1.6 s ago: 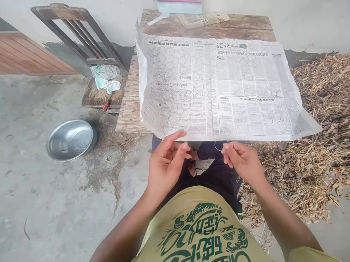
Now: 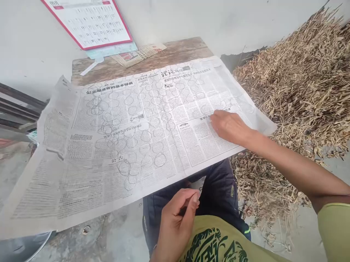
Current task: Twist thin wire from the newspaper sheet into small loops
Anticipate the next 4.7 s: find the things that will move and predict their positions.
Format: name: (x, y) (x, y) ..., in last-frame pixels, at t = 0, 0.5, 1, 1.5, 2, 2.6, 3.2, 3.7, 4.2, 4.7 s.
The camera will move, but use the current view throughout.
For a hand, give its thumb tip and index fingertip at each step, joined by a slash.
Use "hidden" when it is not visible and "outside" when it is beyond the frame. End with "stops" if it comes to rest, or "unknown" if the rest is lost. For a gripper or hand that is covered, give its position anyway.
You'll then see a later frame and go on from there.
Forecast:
thin wire twisted into loops: hidden hidden hidden (234, 121) (240, 123) (226, 147) (198, 170) (193, 181) (193, 180) (190, 177)
left hand: (197, 198)/(202, 196) (206, 186)/(212, 185) (219, 182)/(224, 183) (218, 185)/(223, 188) (209, 194)/(213, 195) (183, 170)/(181, 159) (181, 174)/(187, 171) (185, 176)/(189, 177) (187, 186)/(194, 184) (177, 182)/(184, 181)
right hand: (215, 121)/(214, 125) (222, 120)/(218, 125) (224, 124)/(225, 132) (233, 120)/(230, 123) (234, 113)/(240, 117) (224, 143)/(228, 148) (208, 173)/(206, 165) (200, 178)/(206, 185) (197, 176)/(202, 186) (201, 180)/(194, 179)

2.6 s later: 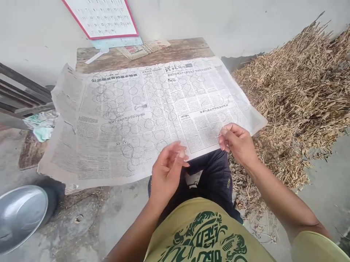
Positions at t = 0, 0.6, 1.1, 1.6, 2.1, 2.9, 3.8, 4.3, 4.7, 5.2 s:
thin wire twisted into loops: (222, 135) (196, 154) (192, 164) (191, 162) (189, 159) (190, 169) (190, 170) (190, 173) (188, 170) (191, 173)
left hand: (184, 151)/(182, 144) (181, 156)/(186, 155) (184, 158)/(188, 161) (186, 166)/(192, 165) (177, 163)/(183, 163) (185, 165)/(188, 167) (183, 174)/(188, 167) (184, 173)/(183, 174) (185, 173)/(189, 164) (185, 179)/(193, 175)
right hand: (221, 130)/(223, 136) (205, 157)/(203, 151) (198, 162)/(202, 168) (195, 159)/(199, 168) (199, 162)/(192, 161) (197, 165)/(193, 170) (198, 166)/(196, 171) (197, 171)/(196, 177) (195, 171)/(191, 174) (196, 171)/(195, 176)

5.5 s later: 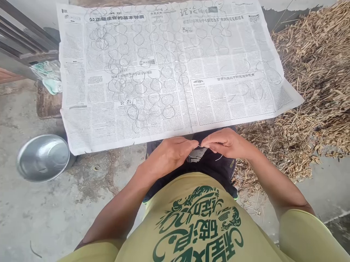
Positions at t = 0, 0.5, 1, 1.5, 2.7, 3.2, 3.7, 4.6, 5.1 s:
thin wire twisted into loops: (200, 146) (203, 138) (202, 140) (198, 142) (197, 137) (199, 135) (197, 136) (197, 141) (194, 150)
left hand: (194, 148)/(200, 148) (197, 152)/(199, 136) (197, 154)/(199, 149) (194, 149)/(196, 151) (196, 136)/(195, 144) (198, 137)/(199, 139) (196, 137)/(197, 137) (199, 142)/(198, 148) (201, 151)/(197, 159)
right hand: (206, 146)/(203, 152) (210, 138)/(208, 143) (206, 140)/(205, 143) (203, 139)/(201, 144) (198, 138)/(202, 144) (202, 132)/(201, 135) (203, 137)/(198, 138) (201, 140)/(197, 136) (199, 148)/(199, 149)

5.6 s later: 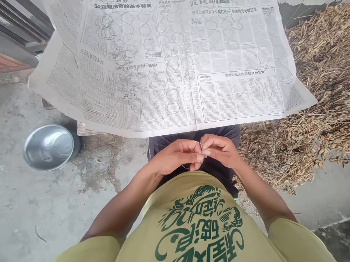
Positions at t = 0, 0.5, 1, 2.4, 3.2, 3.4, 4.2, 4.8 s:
thin wire twisted into loops: (197, 156) (195, 157) (198, 151) (197, 143) (197, 143) (197, 144) (195, 143) (201, 143)
left hand: (207, 158)/(199, 163) (207, 157)/(197, 163) (206, 151)/(204, 157) (199, 138)/(197, 141) (201, 142)/(199, 144) (200, 139)/(198, 142) (198, 139)/(195, 143) (200, 136)/(196, 139)
right hand: (204, 153)/(204, 156) (203, 154)/(204, 153) (207, 149)/(207, 149) (203, 147)/(199, 143) (205, 156)/(199, 148) (208, 154)/(203, 148) (214, 158)/(200, 153) (216, 157)/(214, 147)

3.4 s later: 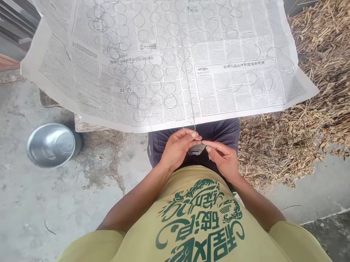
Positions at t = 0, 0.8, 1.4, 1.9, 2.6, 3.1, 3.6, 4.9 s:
left hand: (199, 133)/(196, 136) (196, 133)/(194, 137) (198, 130)/(195, 133) (200, 133)/(197, 138) (200, 138)/(199, 142) (200, 139)/(200, 143) (198, 134)/(195, 139) (195, 132)/(195, 137)
right hand: (207, 148)/(202, 142) (212, 152)/(199, 147) (215, 151)/(212, 140) (218, 151)/(213, 145) (222, 151)/(214, 155) (223, 151)/(217, 157) (218, 136)/(214, 135) (210, 139)/(207, 138)

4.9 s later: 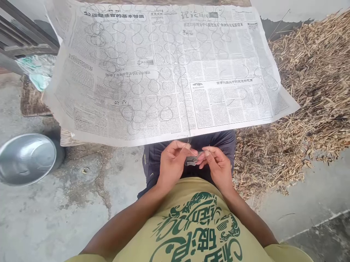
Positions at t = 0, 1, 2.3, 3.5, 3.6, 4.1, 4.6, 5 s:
thin wire twisted into loops: (191, 148) (195, 148) (189, 145) (202, 162) (202, 162) (198, 146) (200, 146) (200, 144)
left hand: (191, 144)/(190, 149) (201, 150)/(199, 154) (194, 148)/(193, 151) (205, 166)/(201, 170) (206, 165)/(201, 169) (203, 149)/(201, 154) (200, 148)/(203, 153) (203, 151)/(203, 154)
right hand: (205, 150)/(202, 149) (205, 153)/(194, 148) (202, 152)/(193, 150) (198, 148)/(208, 159) (200, 147)/(207, 158) (204, 152)/(206, 160) (206, 148)/(208, 157) (206, 149)/(205, 154)

